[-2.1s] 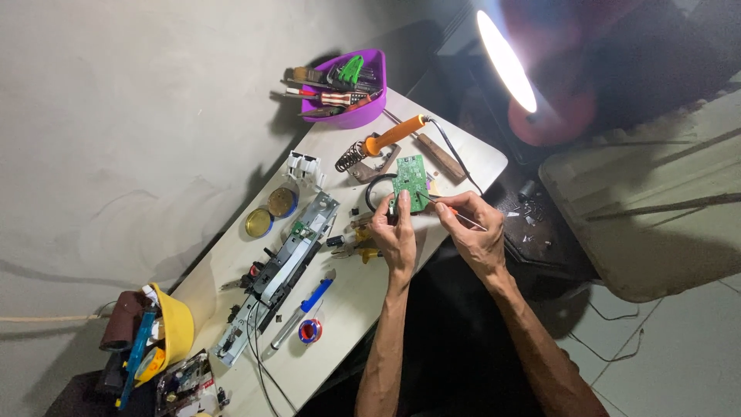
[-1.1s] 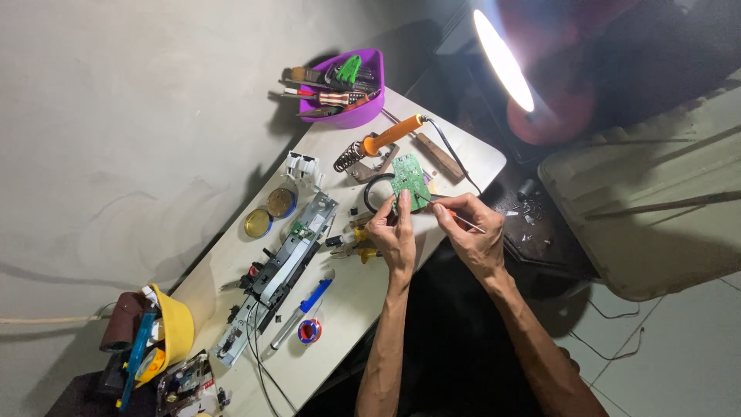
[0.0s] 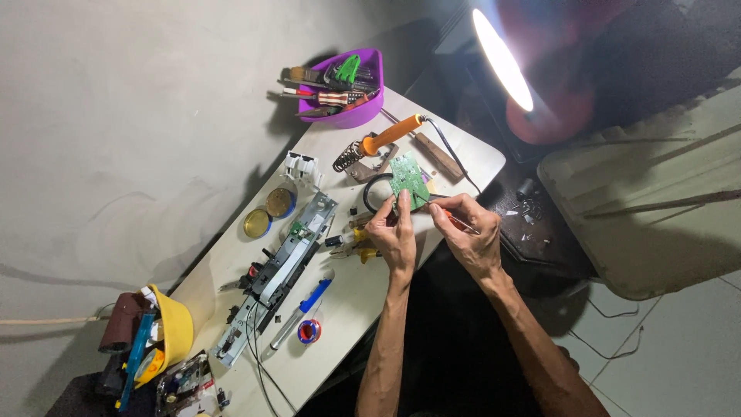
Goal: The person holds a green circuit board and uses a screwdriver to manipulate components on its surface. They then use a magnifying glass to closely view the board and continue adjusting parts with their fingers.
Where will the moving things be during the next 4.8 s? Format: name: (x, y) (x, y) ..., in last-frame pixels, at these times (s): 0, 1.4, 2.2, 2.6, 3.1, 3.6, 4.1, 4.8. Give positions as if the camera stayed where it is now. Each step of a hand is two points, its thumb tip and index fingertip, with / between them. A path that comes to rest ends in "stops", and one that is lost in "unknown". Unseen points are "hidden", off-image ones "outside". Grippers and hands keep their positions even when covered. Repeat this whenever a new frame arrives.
small orange-handled screwdriver: (447, 213) (450, 212) (448, 212) (454, 207) (458, 196) (458, 187) stops
right hand: (430, 208)/(431, 203) (432, 205)/(432, 201) (430, 205)/(430, 201) (435, 200)/(438, 192) (444, 194)/(443, 184) (439, 187)/(441, 181) stops

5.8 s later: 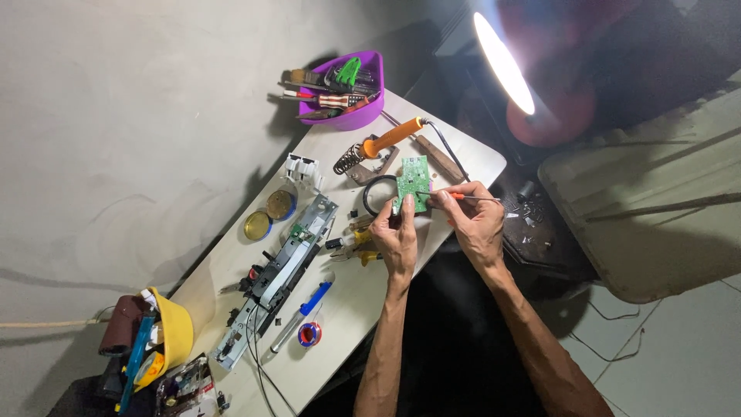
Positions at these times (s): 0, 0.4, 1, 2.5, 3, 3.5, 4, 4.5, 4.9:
small orange-handled screwdriver: (457, 196) (450, 207) (440, 215) stops
right hand: (436, 193)/(441, 192) (430, 200)/(436, 197) (421, 206)/(426, 204) stops

